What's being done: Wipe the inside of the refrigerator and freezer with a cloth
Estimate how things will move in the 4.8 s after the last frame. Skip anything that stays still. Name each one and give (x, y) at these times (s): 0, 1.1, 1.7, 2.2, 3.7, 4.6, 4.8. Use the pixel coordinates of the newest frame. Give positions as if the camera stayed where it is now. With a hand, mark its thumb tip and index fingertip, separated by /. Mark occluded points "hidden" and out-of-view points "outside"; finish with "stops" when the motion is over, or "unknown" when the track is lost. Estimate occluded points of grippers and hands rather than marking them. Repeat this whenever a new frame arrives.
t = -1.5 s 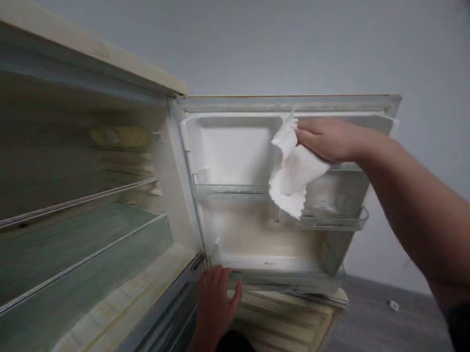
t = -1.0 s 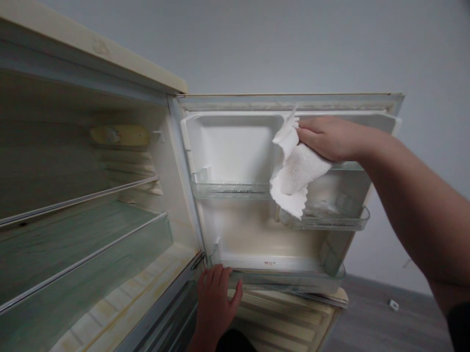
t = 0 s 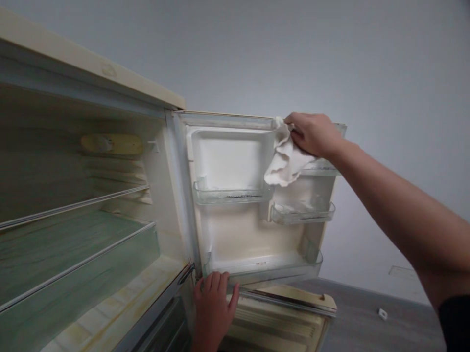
white cloth: (286, 156) (292, 160) (295, 161) stops
refrigerator door with clear shelves: (261, 200) (264, 199) (268, 201) (270, 201) (268, 200) stops
right hand: (290, 134)/(286, 132) (291, 152)/(289, 163) (293, 177)/(312, 169) stops

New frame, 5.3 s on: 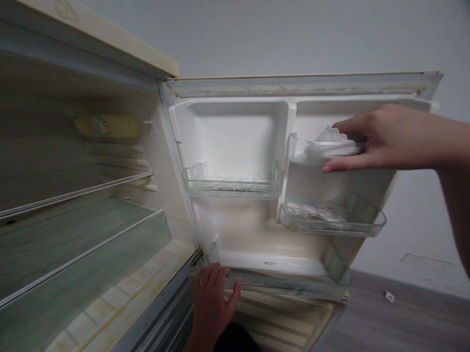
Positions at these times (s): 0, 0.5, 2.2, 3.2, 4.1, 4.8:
white cloth: (331, 146) (331, 145) (361, 162) (313, 211) (324, 209) (297, 187)
right hand: (325, 171)/(355, 153) (326, 170)/(358, 153) (331, 206)/(321, 196) (324, 228)/(325, 222) (328, 217)/(328, 214) (295, 201)/(294, 198)

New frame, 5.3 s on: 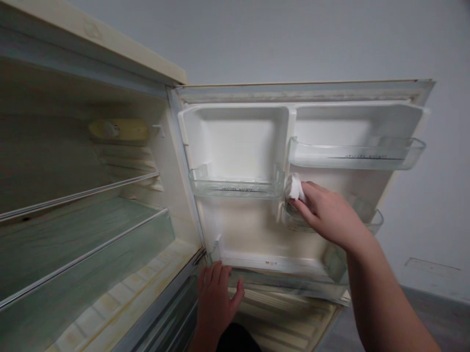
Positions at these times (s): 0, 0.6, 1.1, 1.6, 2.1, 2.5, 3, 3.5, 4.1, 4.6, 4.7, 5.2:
white cloth: (295, 189) (295, 188) (295, 188) (295, 188) (295, 188) (295, 188) (295, 188) (295, 188) (295, 188) (300, 182) (318, 180) (297, 206)
right hand: (295, 201)/(297, 202) (295, 201)/(298, 202) (296, 201)/(299, 202) (296, 201)/(299, 202) (296, 201)/(298, 203) (295, 201)/(298, 202) (295, 200)/(298, 202) (295, 201)/(298, 202) (295, 200)/(299, 202) (307, 193)/(297, 175) (324, 190)/(316, 175) (302, 210)/(304, 215)

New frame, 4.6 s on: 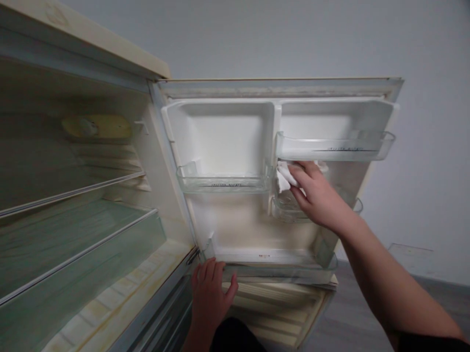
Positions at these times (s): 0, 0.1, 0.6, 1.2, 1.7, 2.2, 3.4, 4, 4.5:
white cloth: (288, 176) (304, 174) (285, 199) (257, 238) (213, 218) (232, 232) (294, 231) (221, 248) (233, 259)
refrigerator door with clear shelves: (269, 186) (269, 186) (269, 185) (277, 190) stops
right hand: (294, 186)/(285, 169) (310, 183)/(303, 169) (290, 202)/(292, 207) (256, 261)/(243, 262) (219, 212)/(208, 197) (240, 237)/(222, 231) (311, 227)/(286, 220) (228, 257)/(215, 246) (236, 267)/(239, 273)

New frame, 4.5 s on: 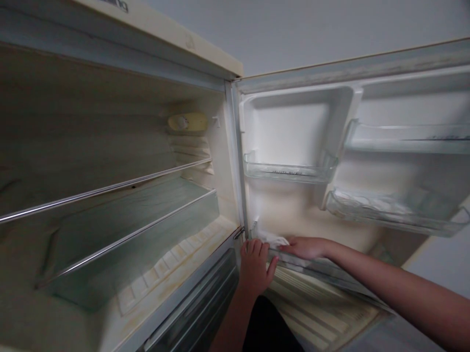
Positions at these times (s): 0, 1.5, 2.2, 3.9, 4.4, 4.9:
white cloth: (276, 242) (336, 262) (243, 248) hidden (340, 264) (310, 267)
left hand: (275, 257)/(271, 251) (273, 256)/(271, 244) (236, 285)/(236, 271) (283, 266)/(274, 250) (283, 258)/(280, 246) (277, 258)/(276, 246)
right hand: (280, 249)/(280, 256) (346, 268)/(353, 274) (246, 254)/(243, 250) unknown

